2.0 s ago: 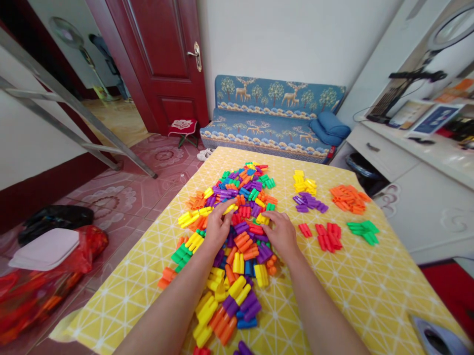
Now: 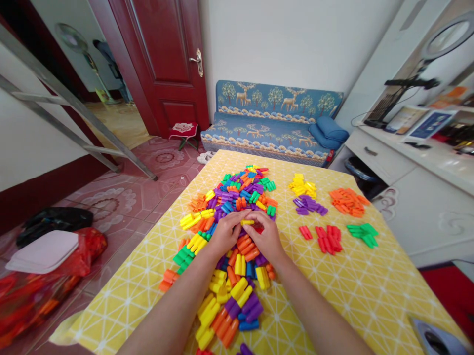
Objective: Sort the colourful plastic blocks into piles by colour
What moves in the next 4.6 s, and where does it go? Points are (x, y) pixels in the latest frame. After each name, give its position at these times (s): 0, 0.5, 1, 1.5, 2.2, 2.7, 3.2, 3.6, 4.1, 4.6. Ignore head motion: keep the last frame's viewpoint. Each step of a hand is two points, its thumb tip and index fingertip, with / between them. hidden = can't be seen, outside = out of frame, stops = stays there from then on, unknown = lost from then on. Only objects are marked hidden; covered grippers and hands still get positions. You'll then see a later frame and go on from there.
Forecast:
yellow plastic block: (247, 223) (282, 191) (302, 186) hidden hidden hidden hidden hidden hidden hidden
orange plastic block: hidden hidden hidden hidden (258, 203) (260, 205) (250, 216) stops
left hand: (241, 224)/(254, 212) (242, 222)/(249, 207) (242, 222)/(248, 206) (242, 222)/(248, 208) (241, 221)/(248, 207) (243, 221)/(248, 206) (249, 226)/(250, 208) (244, 221)/(244, 208) (245, 222)/(247, 217) (248, 223)/(249, 217)
right hand: (247, 225)/(246, 221) (279, 192)/(282, 191) (301, 186)/(299, 187) (260, 207)/(262, 194) (256, 210)/(256, 205) (257, 212)/(260, 200) (253, 213)/(252, 210) (257, 220)/(253, 211) (254, 223)/(254, 224) (255, 222)/(257, 216)

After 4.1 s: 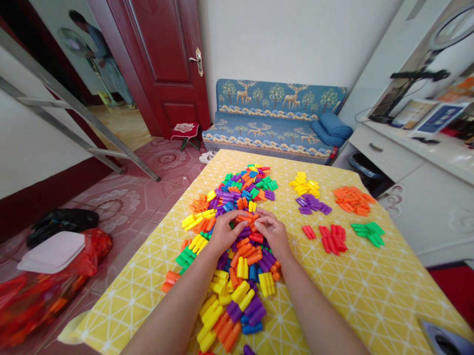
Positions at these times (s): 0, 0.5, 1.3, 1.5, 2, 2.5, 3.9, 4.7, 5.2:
orange plastic block: (253, 221) (253, 219) (249, 215) (272, 204) (357, 197) hidden hidden hidden hidden
orange plastic block: (243, 218) (242, 219) (240, 218) (242, 216) (244, 216) (245, 216) (302, 201) (336, 193) (326, 195)
right hand: (256, 223)/(256, 224) (257, 222)/(258, 217) (252, 223)/(249, 213) (273, 210)/(276, 201) (350, 195)/(358, 196) (335, 193)/(335, 188) (298, 204)/(302, 198) (335, 193)/(336, 192) (268, 243)/(272, 223)

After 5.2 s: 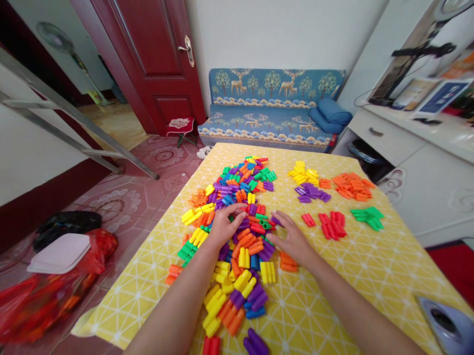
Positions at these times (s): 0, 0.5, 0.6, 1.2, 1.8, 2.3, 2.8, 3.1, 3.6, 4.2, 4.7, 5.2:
bunch of mixed-colour plastic blocks: (256, 173) (256, 173) (256, 173) (256, 173) (256, 173) (263, 172) (258, 190) (260, 197) (264, 204) (259, 199) (259, 199) (257, 192)
left hand: (245, 214)/(247, 208) (242, 209)/(247, 208) (244, 210)/(249, 210) (273, 197)/(275, 188) (278, 169)/(274, 154) (273, 174)/(270, 166) (266, 190)/(271, 189) (267, 197)/(271, 196) (278, 203)/(282, 199) (260, 176)/(263, 173) (257, 170)/(260, 166) (261, 173)/(261, 162)
right hand: (268, 233)/(271, 214) (254, 223)/(257, 207) (255, 224)/(257, 208) (269, 214)/(265, 214) (268, 214)/(264, 216) (267, 214)/(263, 216) (268, 214)/(264, 217) (274, 210)/(271, 216) (278, 210)/(275, 219) (281, 207)/(281, 222) (263, 185)/(266, 186) (262, 183)/(264, 184)

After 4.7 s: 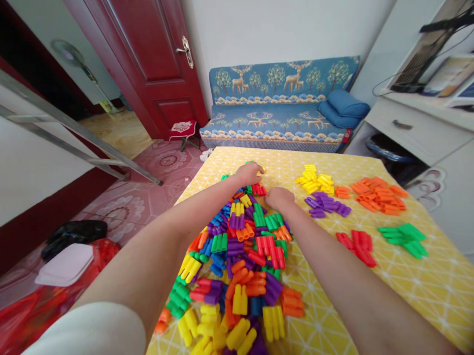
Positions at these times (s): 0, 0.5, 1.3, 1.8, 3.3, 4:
bunch of mixed-colour plastic blocks: (261, 215) (259, 205) (254, 211) (251, 209) (253, 207) (249, 221)
left hand: (259, 179)/(263, 174) (264, 181)/(264, 168) (263, 201)/(267, 199) (259, 194)/(263, 193) (258, 194)/(259, 190) (254, 251)/(257, 238)

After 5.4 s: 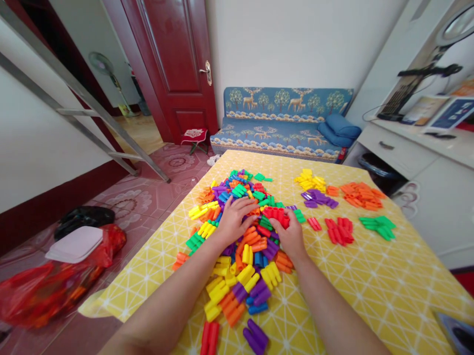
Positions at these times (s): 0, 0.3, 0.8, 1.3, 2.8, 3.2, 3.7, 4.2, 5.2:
red plastic block: (278, 216) (273, 219) (267, 223) (270, 221) (326, 217) stops
green plastic block: (298, 215) (298, 215) (298, 215) (298, 215) (298, 213) (375, 218) (381, 240) stops
left hand: (256, 216)/(261, 207) (273, 218)/(271, 217) (260, 204)/(262, 211) (266, 216)/(266, 204) (262, 213)/(267, 212) stops
right hand: (272, 217)/(277, 211) (267, 221)/(268, 217) (268, 224)/(267, 219) (265, 223)/(265, 209) (295, 217)/(296, 203) (361, 220)/(380, 208) (360, 218)/(364, 211) (280, 216)/(281, 205) (286, 213)/(284, 207)

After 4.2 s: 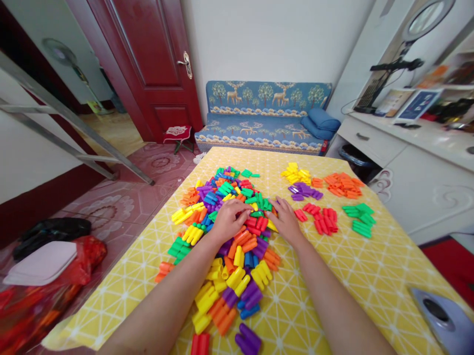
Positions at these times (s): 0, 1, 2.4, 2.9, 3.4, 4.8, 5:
purple plastic block: (275, 206) (279, 209) (290, 202) (291, 198) stops
blue plastic block: hidden hidden hidden hidden (212, 198) (214, 196) (243, 206)
left hand: (248, 212)/(255, 211) (248, 212)/(255, 211) (248, 212)/(254, 212) (248, 212)/(254, 212) (249, 212)/(254, 212) (216, 196)/(218, 194) (245, 207)/(245, 206)
right hand: (268, 212)/(268, 201) (274, 209)/(272, 203) (289, 206)/(290, 204) (286, 210)/(289, 207) (287, 209)/(289, 208) (265, 214)/(263, 216) (268, 217)/(267, 203)

